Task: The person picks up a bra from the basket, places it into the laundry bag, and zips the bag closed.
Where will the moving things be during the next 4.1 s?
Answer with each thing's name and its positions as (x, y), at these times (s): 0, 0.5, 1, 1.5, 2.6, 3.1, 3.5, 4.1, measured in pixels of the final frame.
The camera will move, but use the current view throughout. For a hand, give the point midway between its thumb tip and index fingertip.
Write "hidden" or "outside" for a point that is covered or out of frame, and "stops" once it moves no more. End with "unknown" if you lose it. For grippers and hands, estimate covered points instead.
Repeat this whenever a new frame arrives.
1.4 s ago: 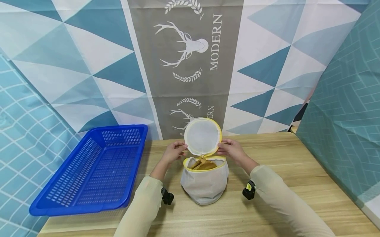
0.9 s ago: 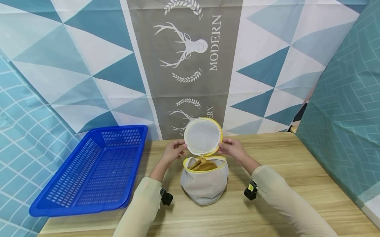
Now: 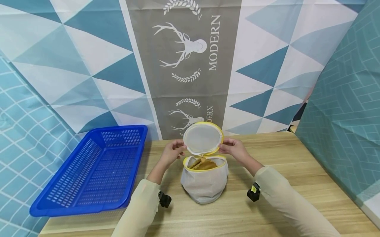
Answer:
left hand: (183, 147) (181, 149) (182, 150) (182, 152) (181, 155) (182, 158) (184, 157) (188, 158)
right hand: (217, 145) (217, 146) (218, 148) (218, 151) (219, 154) (220, 154) (221, 156) (217, 149)

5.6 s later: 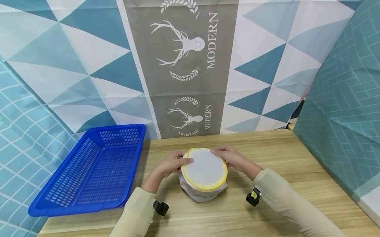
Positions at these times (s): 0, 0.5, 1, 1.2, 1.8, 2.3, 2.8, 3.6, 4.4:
left hand: (189, 162) (187, 157) (196, 149) (200, 150) (199, 150) (197, 152) (194, 150) stops
right hand: (209, 152) (205, 157) (205, 157) (205, 157) (205, 158) (206, 158) (206, 157) (202, 147) (196, 154)

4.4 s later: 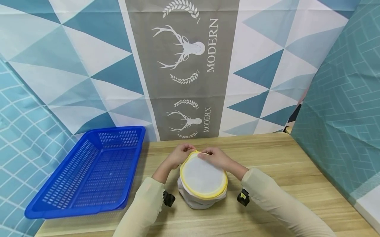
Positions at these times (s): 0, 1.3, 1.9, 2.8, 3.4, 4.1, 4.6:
left hand: (192, 152) (189, 152) (188, 153) (186, 155) stops

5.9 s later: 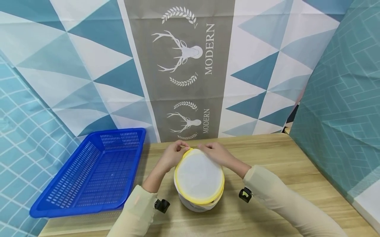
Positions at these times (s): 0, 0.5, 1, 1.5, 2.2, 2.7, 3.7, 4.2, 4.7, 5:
left hand: (186, 149) (185, 149) (186, 149) (187, 149) (187, 149) (185, 149) (181, 145) (190, 145) stops

